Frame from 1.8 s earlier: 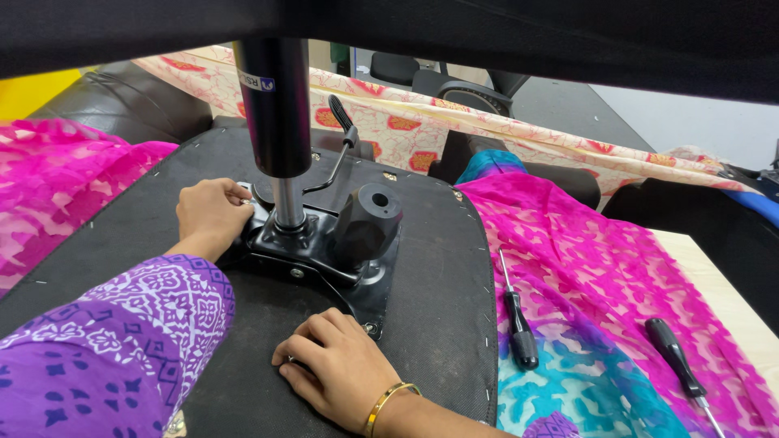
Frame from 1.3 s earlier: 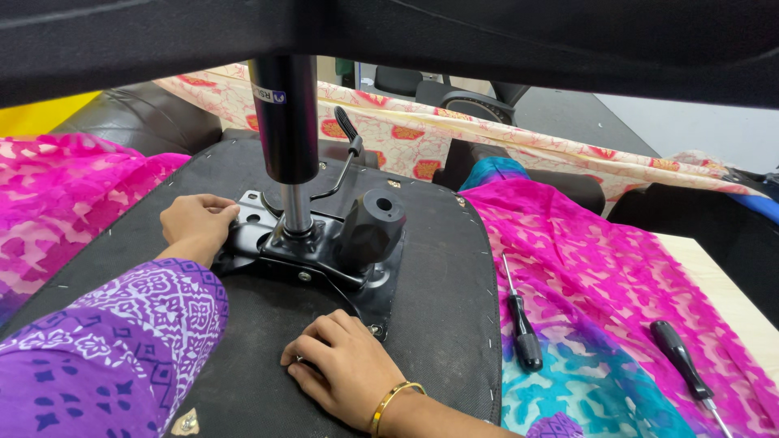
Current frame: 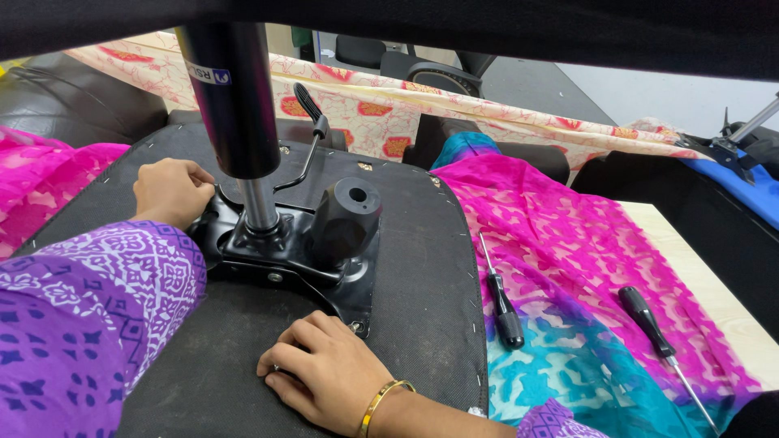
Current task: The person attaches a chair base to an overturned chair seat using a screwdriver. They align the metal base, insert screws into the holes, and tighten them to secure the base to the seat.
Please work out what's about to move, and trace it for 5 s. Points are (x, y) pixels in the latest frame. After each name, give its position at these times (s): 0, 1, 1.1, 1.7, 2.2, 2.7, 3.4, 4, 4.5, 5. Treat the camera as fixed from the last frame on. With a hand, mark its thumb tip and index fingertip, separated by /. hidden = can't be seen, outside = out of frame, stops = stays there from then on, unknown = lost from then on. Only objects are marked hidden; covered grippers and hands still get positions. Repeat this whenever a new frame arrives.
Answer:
left hand: (206, 187)/(210, 182) (206, 187)/(211, 181) (202, 187)/(211, 181) (203, 190)/(213, 181) (202, 188)/(213, 178) (204, 182)/(210, 177) (205, 183)/(220, 173) (203, 186)/(212, 160) (238, 183)/(252, 192) (279, 189)/(268, 181)
right hand: (272, 384)/(268, 375) (272, 383)/(268, 375) (272, 384)/(268, 375) (273, 382)/(269, 375) (272, 383)/(268, 376) (271, 383)/(267, 372) (269, 382)/(269, 372) (270, 383)/(267, 372) (268, 383)/(259, 376) (360, 314)/(352, 314)

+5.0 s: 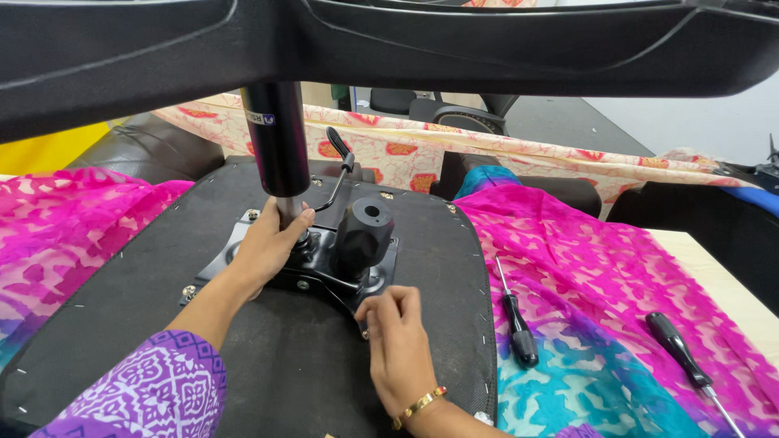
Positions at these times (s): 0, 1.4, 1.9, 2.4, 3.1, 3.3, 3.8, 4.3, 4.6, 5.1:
silver screw: hidden hidden (418, 288) hidden hidden hidden hidden hidden (368, 318) (357, 334)
silver screw: (372, 331) (372, 331) (372, 331) (372, 331) (372, 331) (372, 331) (372, 331) (362, 328) (337, 317) (340, 322)
left hand: (310, 212)/(301, 207) (312, 214)/(288, 204) (357, 306)/(311, 258) (379, 353)/(366, 317) (378, 349)/(360, 318) (378, 348)/(360, 319) (377, 348)/(360, 319) (365, 331)/(360, 321) (342, 322)/(334, 316) (344, 328)/(337, 322)
right hand: (373, 315)/(368, 316) (351, 336)/(369, 293) (420, 291)/(412, 271) (405, 248)/(405, 242) (391, 240)/(392, 234) (394, 241)/(393, 234) (391, 244)/(401, 236) (404, 220)/(407, 223) (381, 310)/(383, 306) (363, 339)/(360, 325)

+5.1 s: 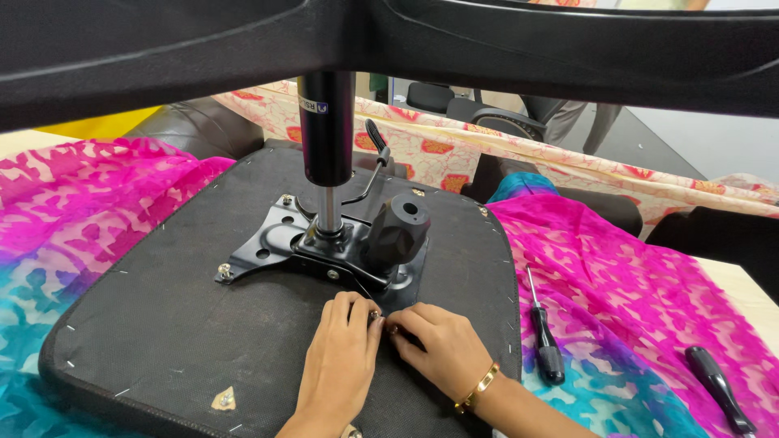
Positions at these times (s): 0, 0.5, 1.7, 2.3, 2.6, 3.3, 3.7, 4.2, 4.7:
silver screw: (375, 314) (376, 314) hidden hidden hidden hidden hidden hidden (432, 244)
left hand: (380, 321)/(374, 314) (384, 322)/(371, 313) (409, 341)/(401, 308) (408, 333)/(404, 314) (408, 331)/(404, 314) (412, 330)/(407, 315) (411, 324)/(406, 313) (414, 335)/(402, 310) (410, 328)/(395, 301)
right hand: (398, 334)/(396, 319) (393, 332)/(407, 306) (431, 228)/(436, 221) (424, 236)/(428, 229) (426, 233)/(431, 229) (430, 229)/(433, 225) (426, 231)/(431, 226) (427, 232)/(432, 228) (440, 240)/(433, 238)

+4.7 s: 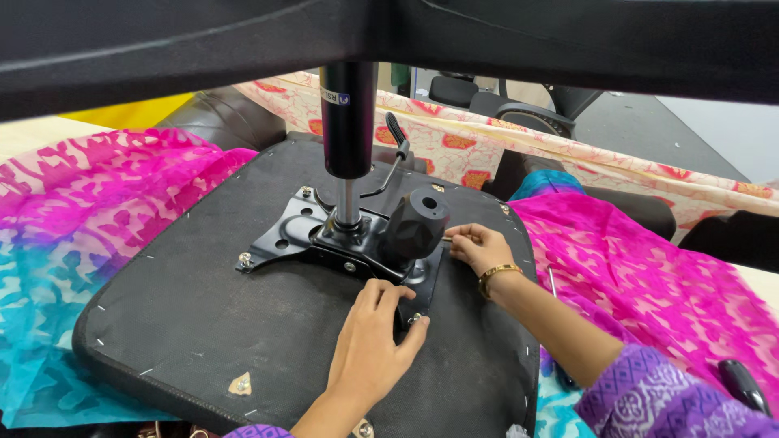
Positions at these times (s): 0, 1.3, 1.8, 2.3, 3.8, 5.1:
short black-handled screwdriver: (553, 286) (562, 323) (607, 323) (468, 374) hidden hidden
silver screw: (448, 240) (448, 307) (448, 307) hidden hidden hidden
left hand: (423, 321)/(409, 294) (379, 434)/(387, 391) (374, 436)/(392, 382) (369, 437)/(389, 384) outside/(374, 421) outside/(382, 421)
right hand: (456, 236)/(449, 234) (542, 317)/(560, 293) (605, 321)/(627, 303) (483, 301)/(501, 226) (378, 326)/(356, 307) (354, 318)/(351, 290)

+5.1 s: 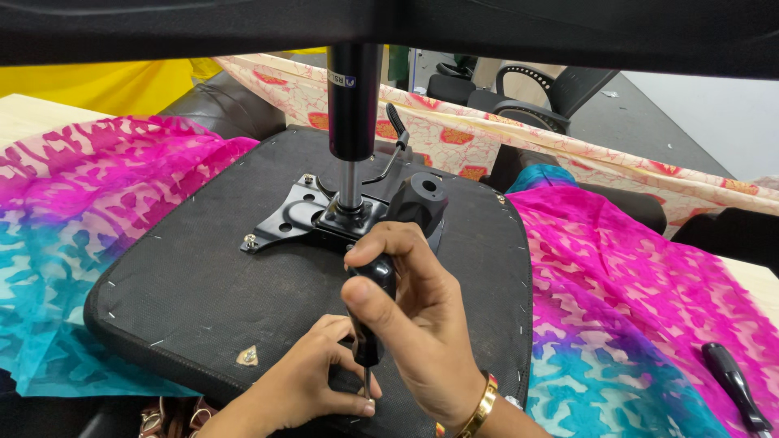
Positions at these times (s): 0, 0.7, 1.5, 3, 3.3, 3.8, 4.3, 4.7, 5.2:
short black-handled screwdriver: (368, 324) (370, 316) (373, 312) (385, 303) (388, 305) (381, 303) (378, 303) stops
right hand: (355, 280)/(352, 258) (405, 259)/(357, 247) (408, 267)/(368, 245) (415, 261)/(391, 227) (390, 260)/(385, 223) (414, 259)/(390, 221) (419, 256)/(376, 231) (409, 257)/(378, 224) (411, 255)/(375, 232)

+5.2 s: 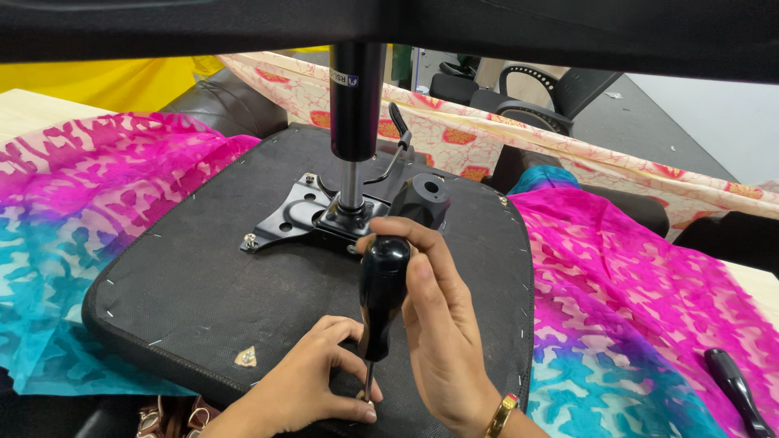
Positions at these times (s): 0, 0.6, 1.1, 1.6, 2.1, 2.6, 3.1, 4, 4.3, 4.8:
right hand: (417, 260)/(380, 235) (380, 268)/(382, 223) (385, 261)/(365, 232) (391, 260)/(374, 224) (400, 259)/(374, 226) (420, 252)/(377, 219) (417, 249)/(370, 239) (414, 256)/(374, 223) (406, 258)/(382, 212) (420, 242)/(374, 223)

